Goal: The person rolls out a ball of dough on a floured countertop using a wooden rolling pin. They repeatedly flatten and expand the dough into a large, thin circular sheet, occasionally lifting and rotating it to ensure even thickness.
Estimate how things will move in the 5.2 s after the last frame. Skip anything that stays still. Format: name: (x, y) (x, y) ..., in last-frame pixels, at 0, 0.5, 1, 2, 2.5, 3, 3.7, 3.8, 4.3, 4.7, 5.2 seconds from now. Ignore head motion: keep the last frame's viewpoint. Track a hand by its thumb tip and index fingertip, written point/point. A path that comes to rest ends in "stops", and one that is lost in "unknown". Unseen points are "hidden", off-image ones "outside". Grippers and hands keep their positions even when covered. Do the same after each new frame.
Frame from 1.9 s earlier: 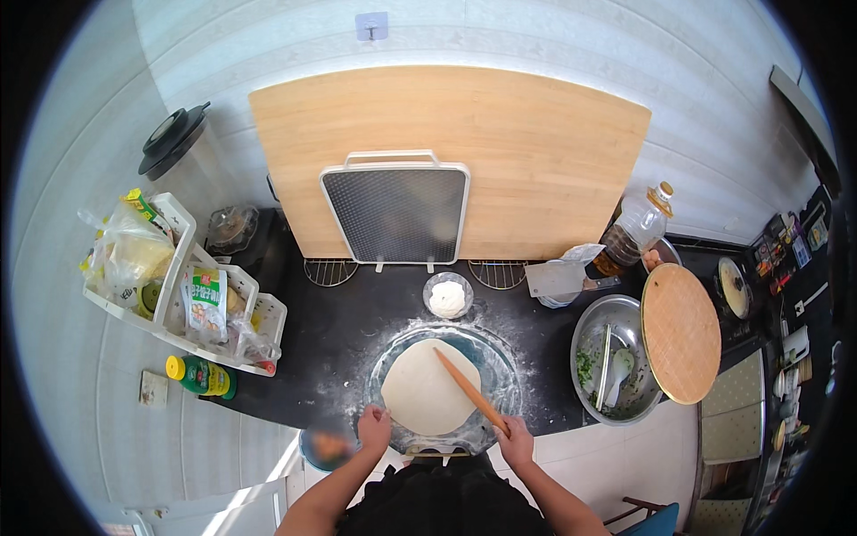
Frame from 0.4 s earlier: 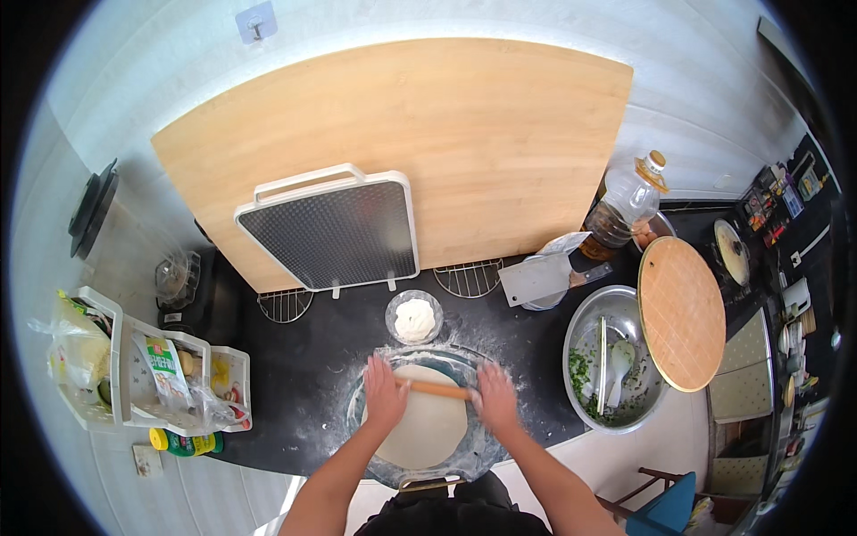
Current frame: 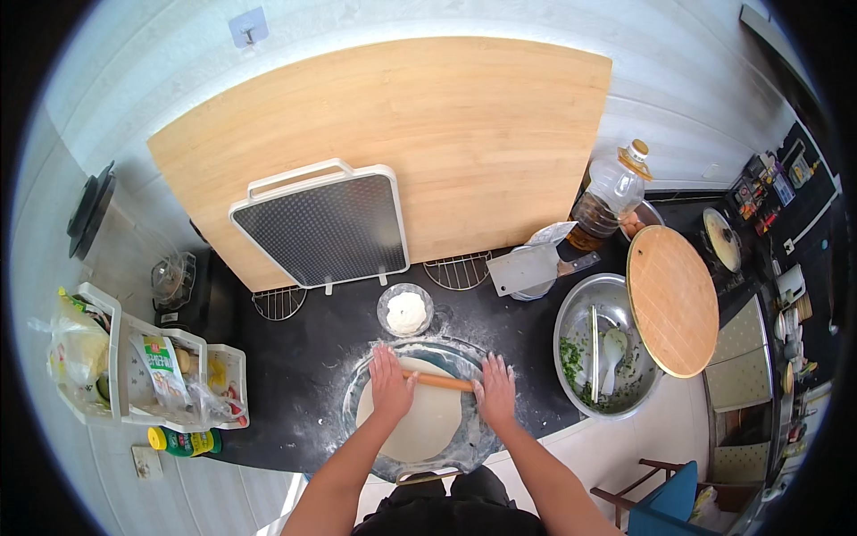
wooden rolling pin: (442, 382) (444, 391) (445, 410) (433, 431) (415, 434) (411, 439) (358, 437) (356, 436) (363, 429) (397, 439) (468, 398)
round dough sheet: (410, 410) (410, 410) (410, 410) (410, 410) (410, 410) (410, 410) (412, 400) (411, 400) (425, 392) (421, 404) (423, 396)
right hand: (472, 384)/(485, 360) (468, 403)/(483, 378) (479, 427)/(486, 402) (477, 441)/(481, 429) (453, 443)/(459, 419) (455, 456)/(454, 443) (452, 403)/(464, 398) (451, 403)/(462, 397) (476, 385)/(478, 385) (463, 409)/(464, 398) (494, 430)/(503, 422)

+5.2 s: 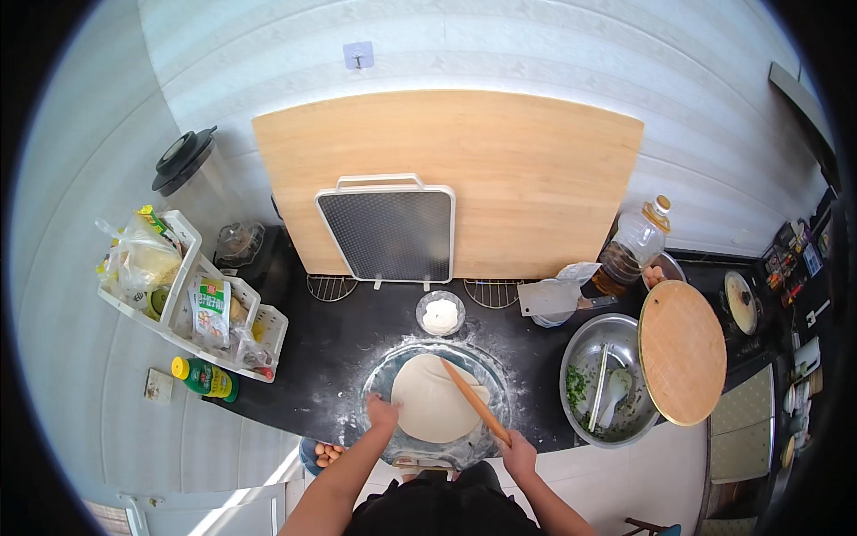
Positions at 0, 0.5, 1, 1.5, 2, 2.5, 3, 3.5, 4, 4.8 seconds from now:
wooden rolling pin: (478, 405) (479, 408) (499, 428) (506, 420) (494, 425) (486, 427) (439, 405) (480, 406) (498, 421) (501, 415)
round dough sheet: (438, 398) (439, 404) (444, 408) (443, 406) (440, 403) (436, 401) (446, 390) (474, 405) (495, 421) (499, 415)
left hand: (400, 402)/(385, 397) (394, 425)/(386, 428) (432, 371)/(428, 363) (423, 369)/(418, 362) (409, 375)/(400, 374) (395, 395)/(395, 401) (442, 402)/(447, 398) (409, 400)/(398, 370) (439, 378)/(438, 350) (466, 389)/(472, 363)
right hand: (494, 439)/(504, 434) (493, 444)/(503, 439) (509, 464)/(519, 460) (513, 460)/(522, 457) (506, 464)/(516, 459) (498, 465)/(507, 462) (462, 438)/(463, 445) (499, 451)/(494, 463) (516, 465)/(511, 480) (518, 460)/(513, 472)

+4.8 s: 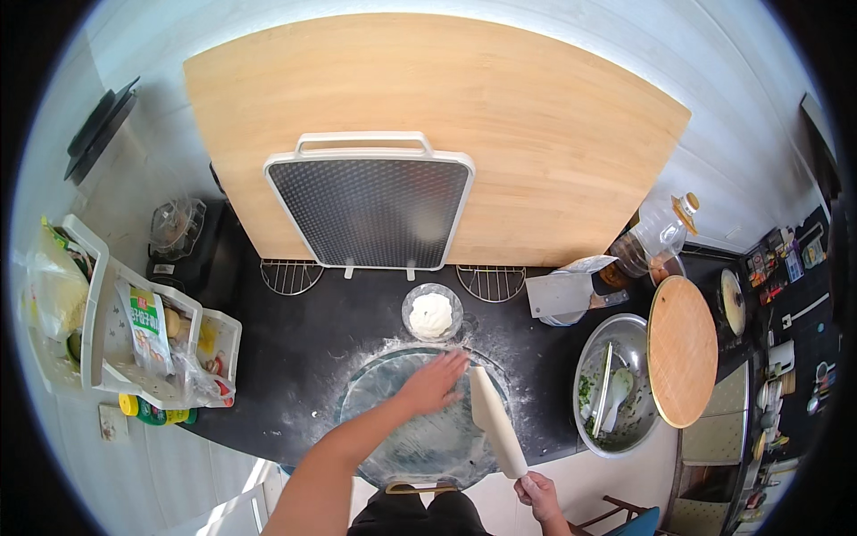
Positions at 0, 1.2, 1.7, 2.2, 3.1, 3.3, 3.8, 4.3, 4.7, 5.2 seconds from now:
wooden rolling pin: (502, 426) (497, 433) (498, 420) (499, 412) (462, 419) (465, 416) (390, 435) (419, 430) (486, 427) (509, 434)
round dough sheet: (495, 421) (485, 429) (490, 415) (495, 408) (458, 414) (461, 411) (404, 417) (400, 421) (403, 415) (424, 404)
left hand: (460, 397)/(466, 366) (423, 442)/(424, 415) (438, 436)/(433, 406) (392, 430)/(382, 400) (367, 418)/(364, 414) (349, 420)/(346, 417) (272, 448)/(269, 438) (355, 404)/(354, 394) (397, 383)/(393, 372) (432, 370)/(431, 352)
right hand: (524, 476)/(519, 488) (519, 482)/(515, 496) (519, 470)/(514, 483) (513, 464)/(508, 474) (478, 468)/(473, 476) (477, 468)/(472, 471) (435, 478)/(436, 460) (458, 476)/(460, 461) (493, 479)/(503, 468) (510, 484)/(519, 473)

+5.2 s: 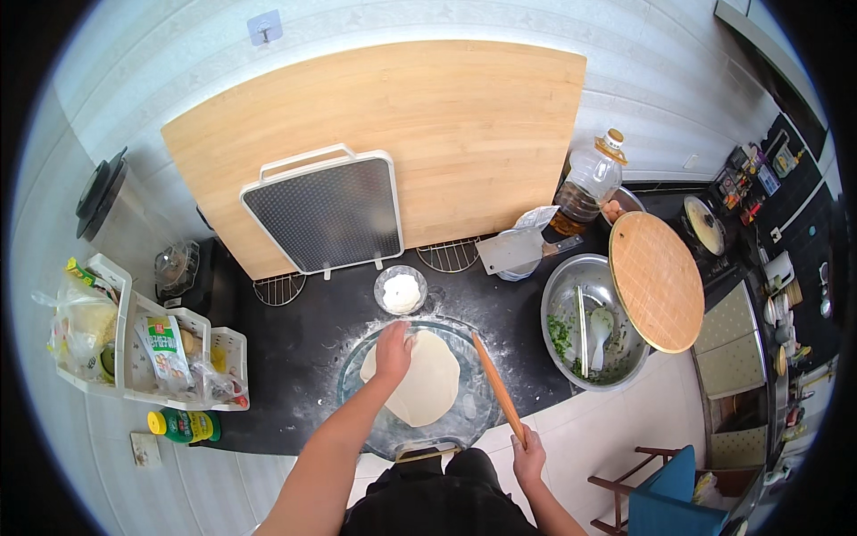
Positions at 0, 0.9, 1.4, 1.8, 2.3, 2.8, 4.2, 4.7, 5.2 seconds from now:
wooden rolling pin: (499, 390) (494, 382) (501, 385) (416, 413) (384, 435) (376, 439) (377, 449) (379, 438) (460, 375)
round dough sheet: (415, 378) (409, 379) (408, 380) (408, 381) (409, 381) (412, 382) (435, 397) stops
left hand: (414, 345)/(409, 328) (436, 369)/(420, 339) (454, 397)/(444, 363) (408, 412)/(405, 404) (366, 438)/(361, 437) (360, 442)/(354, 443) (361, 453)/(353, 455) (364, 446)/(361, 445) (390, 386)/(375, 379)
right hand: (513, 438)/(520, 426) (515, 432)/(522, 419) (523, 432)/(528, 418) (474, 419)/(471, 408) (454, 379)/(464, 377) (416, 377)/(434, 348) (441, 371)/(453, 344) (443, 387)/(440, 366) (493, 406)/(501, 392)

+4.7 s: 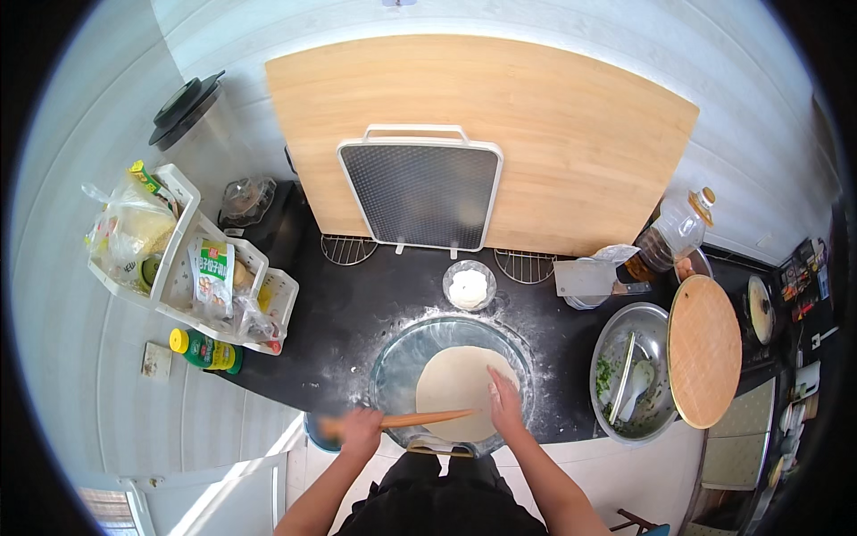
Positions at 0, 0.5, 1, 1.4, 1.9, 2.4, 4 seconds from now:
wooden rolling pin: (399, 421) (500, 385) (523, 394) (503, 395) (507, 398) (505, 396) (428, 387)
round dough sheet: (466, 394) (467, 392) (458, 386) (460, 384) (432, 376) (449, 375) (451, 380)
left hand: (382, 424)/(380, 422) (428, 375)/(415, 363) (417, 355)/(411, 358) (428, 366)/(421, 367) (391, 375)/(387, 379) (424, 382)/(423, 386) (406, 373)/(397, 340)
right hand: (479, 392)/(484, 371) (519, 425)/(531, 414) (533, 437)/(546, 431) (520, 438)/(533, 430) (525, 438)/(535, 431) (524, 434)/(533, 426) (451, 399)/(468, 376)

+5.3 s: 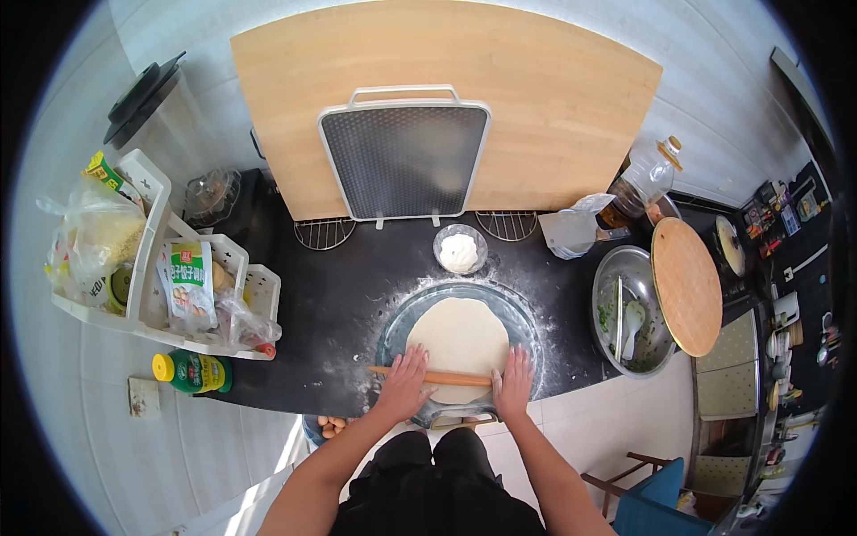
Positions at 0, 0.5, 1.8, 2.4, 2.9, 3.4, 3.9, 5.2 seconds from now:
wooden rolling pin: (443, 378) (450, 376) (471, 354) (474, 346) (481, 329) (490, 325) (482, 334) (496, 345)
left hand: (434, 393)/(427, 357) (449, 394)/(445, 358) (460, 384)/(433, 357) (474, 365)/(452, 335) (485, 337)/(473, 301) (483, 333)/(478, 298) (469, 366)/(462, 332) (490, 353)/(495, 315)
right hand: (493, 377)/(512, 353) (477, 388)/(480, 366) (494, 336)/(493, 308) (511, 329)/(514, 303) (525, 334)/(536, 311) (522, 345)/(532, 324) (518, 352)/(526, 340) (513, 377)/(520, 362)

